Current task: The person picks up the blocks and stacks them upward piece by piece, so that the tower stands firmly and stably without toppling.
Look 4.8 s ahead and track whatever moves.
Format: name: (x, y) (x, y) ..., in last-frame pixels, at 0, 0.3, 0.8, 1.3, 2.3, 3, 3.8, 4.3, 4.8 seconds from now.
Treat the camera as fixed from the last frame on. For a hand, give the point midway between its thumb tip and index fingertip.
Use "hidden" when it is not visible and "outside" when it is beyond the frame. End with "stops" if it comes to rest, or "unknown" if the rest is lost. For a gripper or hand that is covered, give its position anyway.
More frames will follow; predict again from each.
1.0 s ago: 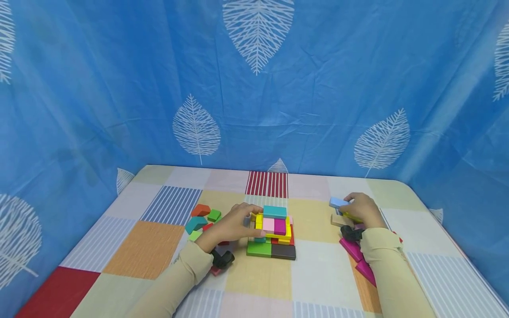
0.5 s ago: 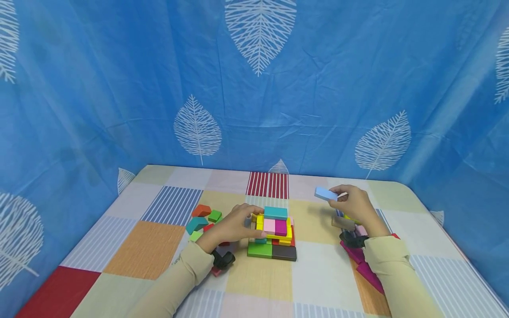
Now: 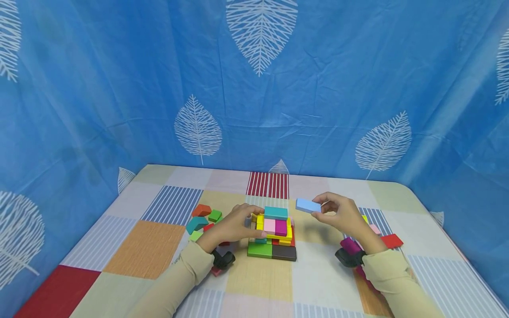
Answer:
light blue block: (308, 206) (299, 215) (284, 225) (277, 223) stops
magenta block: (350, 246) (350, 246) (350, 246) (350, 246) (350, 246) (350, 246) (336, 248) (323, 241) (310, 215)
right hand: (316, 210) (306, 218) (294, 227) (288, 227) (291, 220) (352, 244) (339, 251) (334, 244) (320, 219)

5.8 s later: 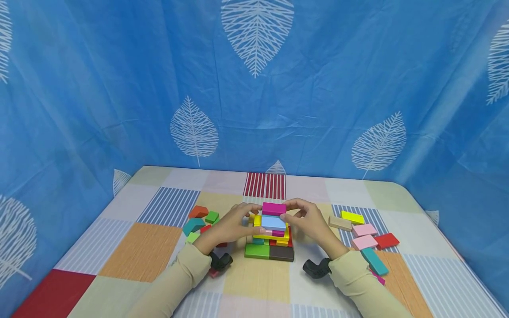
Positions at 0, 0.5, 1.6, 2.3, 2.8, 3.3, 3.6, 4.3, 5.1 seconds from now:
magenta block: (379, 279) (379, 279) (379, 279) (379, 279) (364, 276) (341, 273) (327, 268) (295, 222) (277, 220)
right hand: (284, 212) (284, 213) (337, 243) (370, 277) (364, 279) (344, 274) (338, 269) (305, 226) (289, 223)

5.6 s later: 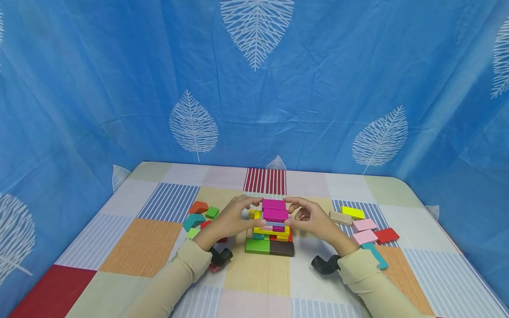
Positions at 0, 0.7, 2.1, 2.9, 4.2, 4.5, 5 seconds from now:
plain wooden block: (340, 218) (340, 218) (321, 223) (308, 200) (274, 199) stops
right hand: (287, 212) (286, 213) (325, 224) (319, 205) (286, 201) (285, 202) (313, 188)

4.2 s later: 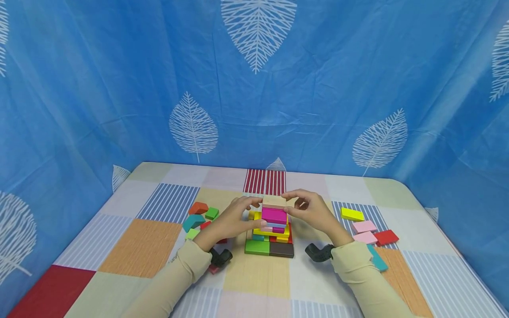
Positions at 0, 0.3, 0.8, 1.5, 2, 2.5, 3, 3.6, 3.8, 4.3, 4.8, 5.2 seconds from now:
yellow block: (352, 214) (352, 214) (352, 214) (352, 214) (352, 214) (339, 215) (321, 202) (305, 202) (295, 207) (278, 213) stops
right hand: (286, 204) (286, 204) (314, 191) (359, 200) (361, 215) (347, 218) (331, 206) (315, 205) (305, 209) (288, 216) (286, 215) (291, 211)

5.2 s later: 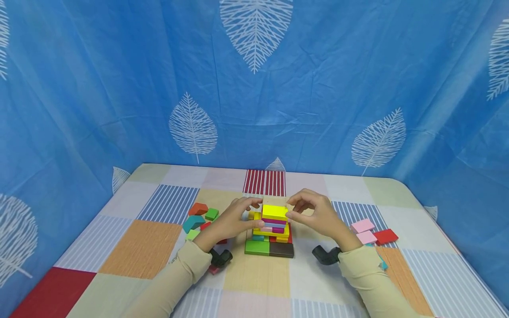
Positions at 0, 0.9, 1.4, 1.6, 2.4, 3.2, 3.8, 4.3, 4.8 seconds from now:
light pink block: (363, 226) (362, 226) (351, 222) (345, 218) (314, 204) (282, 198) (275, 197) stops
right hand: (290, 211) (369, 225) (359, 227) (353, 223) (323, 208) (291, 199) (285, 200) (299, 198) (332, 215)

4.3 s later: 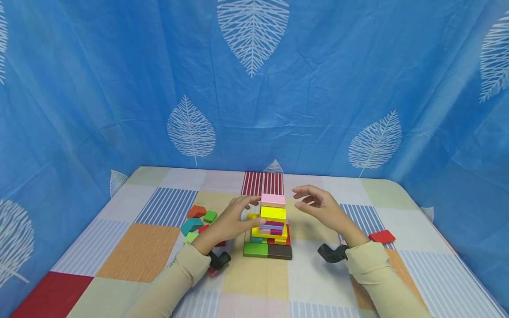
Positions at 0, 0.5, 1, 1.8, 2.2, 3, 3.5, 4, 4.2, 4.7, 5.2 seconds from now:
light pink block: (356, 241) (356, 241) (351, 243) (333, 243) (318, 218) (278, 210) (274, 208) stops
right hand: (296, 199) (329, 216) (352, 237) (340, 248) (326, 222) (288, 214) (288, 208) stops

